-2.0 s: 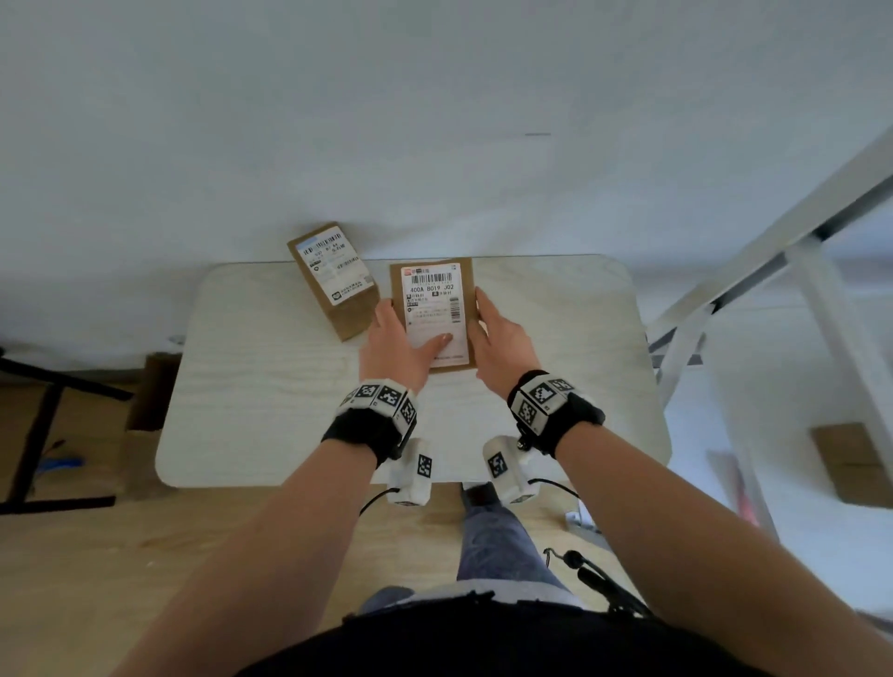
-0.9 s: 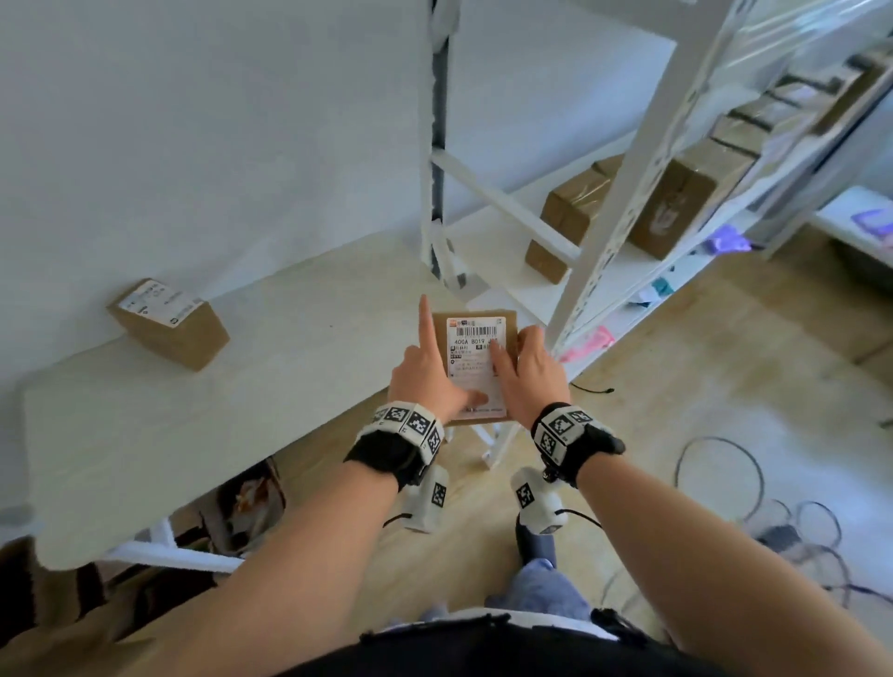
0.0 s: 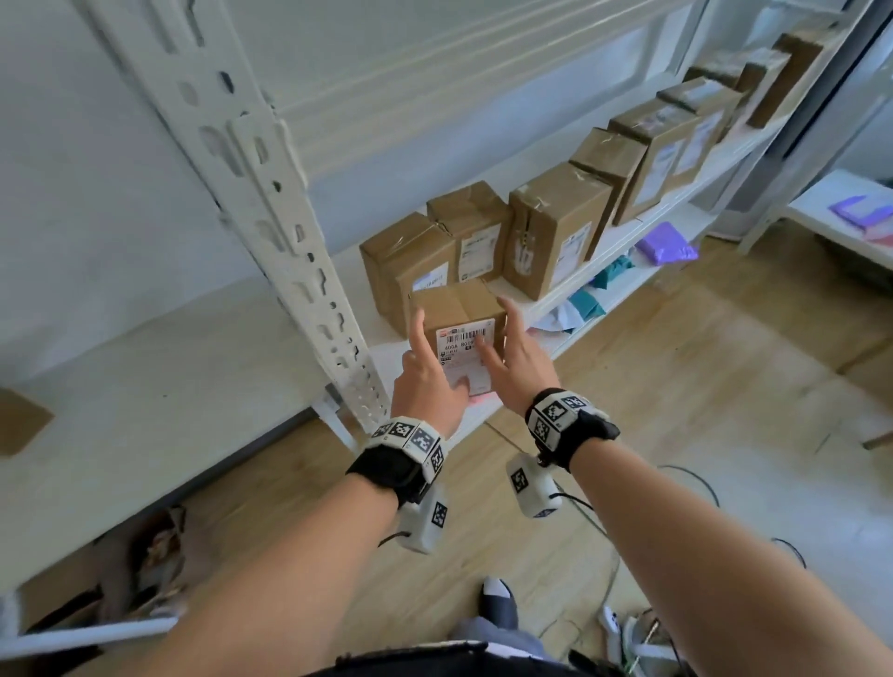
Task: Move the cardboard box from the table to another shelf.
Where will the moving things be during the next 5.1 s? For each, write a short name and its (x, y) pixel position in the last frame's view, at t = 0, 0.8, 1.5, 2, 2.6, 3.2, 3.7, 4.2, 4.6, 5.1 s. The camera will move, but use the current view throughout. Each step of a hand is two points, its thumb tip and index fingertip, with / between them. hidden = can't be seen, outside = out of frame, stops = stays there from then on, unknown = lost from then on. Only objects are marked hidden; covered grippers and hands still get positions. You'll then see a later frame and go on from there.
small cardboard box with red-marked label: (459, 332) (409, 340) stops
narrow cardboard box with blue-marked label: (20, 422) (20, 422) (20, 422) (20, 422) (20, 422) (1, 415) (8, 409) (47, 419) (196, 475) (383, 506)
left hand: (462, 379)/(417, 310) (452, 368)/(394, 318) (354, 485)/(321, 424) (123, 499)/(77, 455) outside outside outside outside (114, 526)/(99, 465) (317, 552)/(325, 466)
right hand: (475, 332)/(495, 299) (461, 354)/(467, 300) (366, 470)/(378, 432) (155, 479)/(153, 431) outside outside outside/(1, 391) outside/(31, 419) (136, 500)/(185, 471) (342, 531)/(389, 523)

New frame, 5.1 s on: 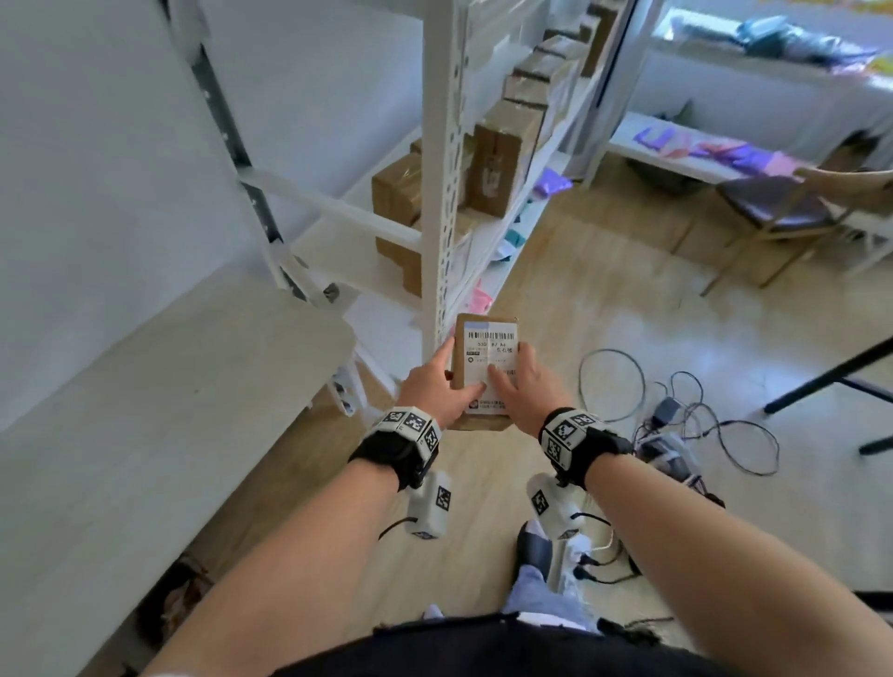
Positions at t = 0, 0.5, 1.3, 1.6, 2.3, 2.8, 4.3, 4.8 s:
narrow cardboard box with blue-marked label: (486, 368) (576, 263) (657, 112) (667, 64) (657, 30) (646, 13) (582, 41) (598, 38)
small cardboard box with torn label patch: (585, 37) (585, 37) (585, 37) (585, 37) (585, 37) (585, 37) (567, 35) (564, 38)
left hand: (485, 381)/(456, 330) (576, 273)/(557, 224) (662, 117)/(646, 72) (668, 66)/(656, 33) (661, 40)/(651, 28) (650, 32)/(646, 16) (574, 47)/(565, 21) (609, 24)/(593, 2)
right hand: (493, 364)/(516, 355) (588, 255)/(603, 251) (670, 109)/(684, 97) (677, 60)/(690, 49) (664, 29)/(674, 24) (654, 11)/(663, 7) (591, 48)/(600, 37) (616, 33)/(616, 24)

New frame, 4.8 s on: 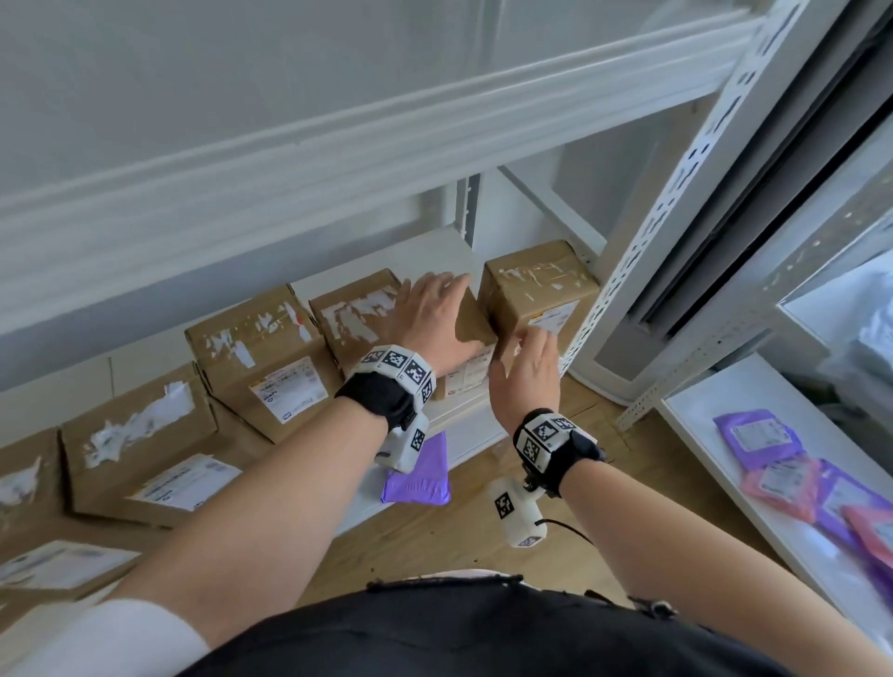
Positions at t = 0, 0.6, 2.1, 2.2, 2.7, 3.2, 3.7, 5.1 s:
narrow cardboard box with blue-marked label: (469, 346) (482, 341) (499, 325) (498, 325) (489, 325) (482, 330) (488, 327) (459, 327)
small cardboard box with torn label patch: (360, 321) (360, 321) (360, 321) (360, 321) (360, 321) (360, 321) (360, 321) (405, 348)
left hand: (481, 341)/(466, 278) (480, 363)/(475, 289) (499, 343)/(475, 286) (498, 345)/(474, 283) (489, 347)/(465, 285) (484, 354)/(460, 287) (490, 348)/(469, 287) (415, 374)/(391, 299)
right hand: (503, 361)/(520, 338) (515, 333)/(553, 287) (513, 309)/(551, 277) (513, 313)/(551, 279) (498, 298)/(538, 274) (492, 300)/(533, 264) (493, 293)/(537, 268) (457, 331)/(439, 308)

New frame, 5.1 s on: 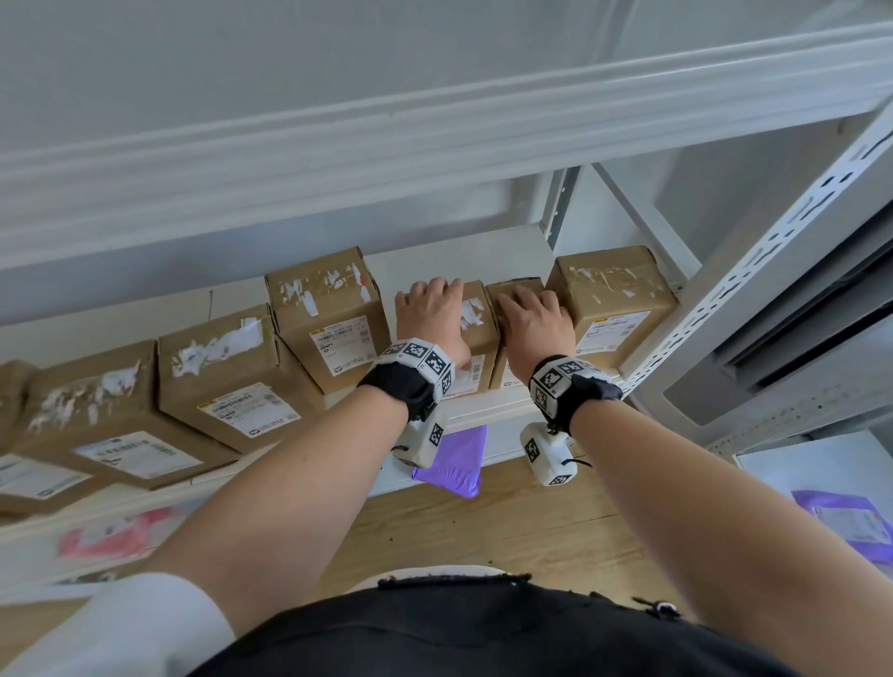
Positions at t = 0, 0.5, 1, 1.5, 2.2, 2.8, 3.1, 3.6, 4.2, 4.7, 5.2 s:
cardboard box with white torn strip: (234, 380) (234, 380) (234, 380) (234, 380) (234, 380) (234, 380) (234, 380) (234, 380) (234, 380) (234, 380) (264, 370)
cardboard box with small label scraps: (329, 315) (329, 315) (328, 303) (340, 313) (355, 347) (359, 356) (339, 354) stops
small cardboard box with torn label patch: (460, 335) (463, 334) (423, 345) (431, 339) (449, 348) (450, 346) (458, 338) stops
left hand: (465, 362)/(457, 286) (472, 365)/(460, 283) (379, 365)/(365, 254) (331, 338)/(317, 264) (351, 375)/(345, 288) (353, 379)/(346, 294) (408, 391)/(355, 278) (449, 374)/(435, 290) (469, 378)/(433, 277) (309, 407)/(261, 283) (268, 399)/(250, 308)
right hand: (515, 329)/(502, 303) (518, 333)/(501, 300) (410, 311)/(414, 278) (404, 367)/(396, 288) (444, 372)/(415, 292) (443, 372)/(413, 292) (458, 313)/(472, 263) (506, 323)/(500, 300) (509, 309)/(500, 287) (327, 322)/(327, 285) (285, 328)/(301, 307)

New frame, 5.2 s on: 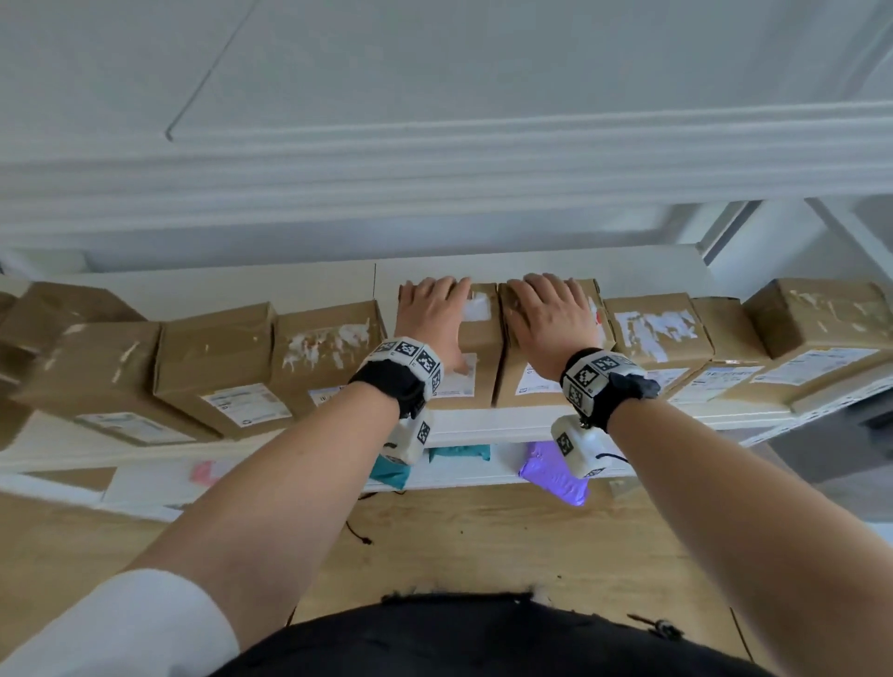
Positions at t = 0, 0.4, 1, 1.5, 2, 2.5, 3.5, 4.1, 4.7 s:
large taped cardboard box: (105, 380) (105, 380) (105, 380) (105, 380) (105, 380) (105, 380) (105, 380) (105, 380) (127, 372)
cardboard box with clear tape: (220, 370) (220, 370) (220, 370) (220, 370) (220, 370) (220, 370) (261, 348) (234, 347) (234, 347)
cardboard box with speckled label residue: (326, 356) (326, 356) (326, 356) (343, 366) (360, 352) (344, 344) stops
left hand: (468, 370)/(465, 283) (478, 378)/(466, 288) (471, 390)/(462, 262) (350, 389)/(335, 295) (365, 377)/(358, 287) (361, 392)/(352, 268) (256, 373)/(272, 291) (259, 401)/(242, 271) (121, 390)/(137, 303)
right hand: (512, 306)/(515, 290) (513, 308)/(516, 291) (507, 288)/(511, 265) (408, 312)/(415, 291) (408, 311)/(417, 288) (391, 287)/(404, 260) (302, 308)/(322, 289) (281, 292)/(304, 264) (183, 321)/(208, 300)

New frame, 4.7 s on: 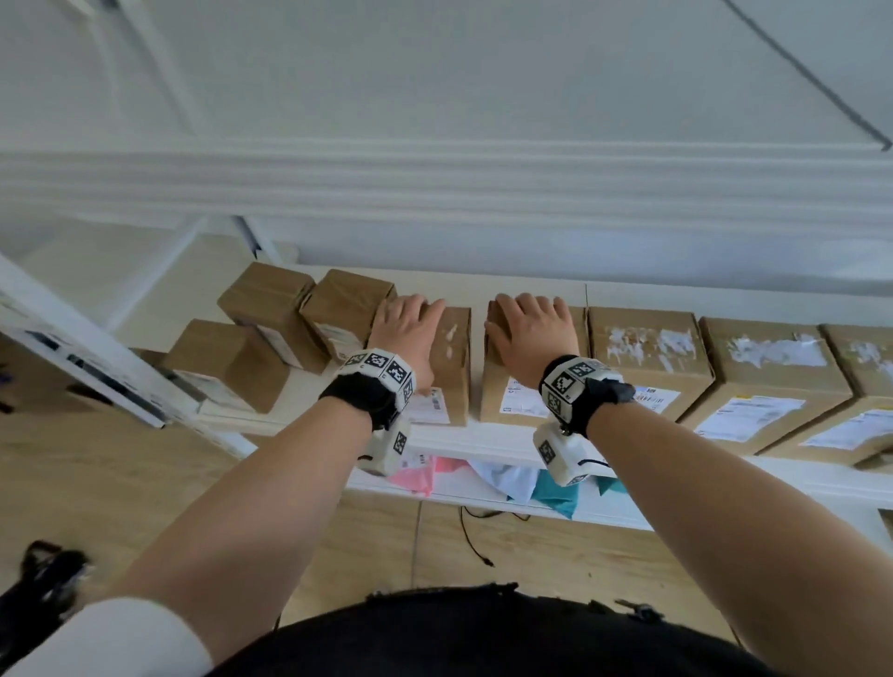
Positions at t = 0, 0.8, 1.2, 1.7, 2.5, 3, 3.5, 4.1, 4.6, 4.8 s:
small cardboard box with red-marked label: (226, 366) (226, 366) (226, 366) (226, 366) (226, 366) (226, 366) (226, 366) (226, 366) (246, 388) (250, 387)
plain brown cardboard box: (272, 310) (272, 310) (272, 310) (275, 311) (294, 319) (297, 340) (296, 351) (296, 351) (271, 352) (277, 351)
small cardboard box with white label: (345, 313) (345, 313) (345, 313) (351, 322) (353, 347) (358, 353) (357, 357) (355, 356) (375, 332) (375, 332)
large taped cardboard box: (430, 363) (446, 354) (426, 331) stops
left hand: (419, 379)/(440, 300) (448, 376)/(464, 296) (384, 371)/(389, 248) (268, 362)/(287, 269) (274, 330)/(304, 274) (277, 352)/(302, 295) (282, 365)/(301, 301) (288, 371)/(301, 295) (192, 411)/(209, 306) (194, 418)/(208, 326)
right hand: (491, 323)/(502, 305) (499, 324)/(506, 304) (397, 279)/(415, 247) (346, 342)/(349, 271) (357, 364)/(351, 297) (366, 371)/(358, 303) (366, 377)/(357, 308) (365, 383)/(356, 303) (252, 378)/(245, 299) (268, 375)/(257, 302)

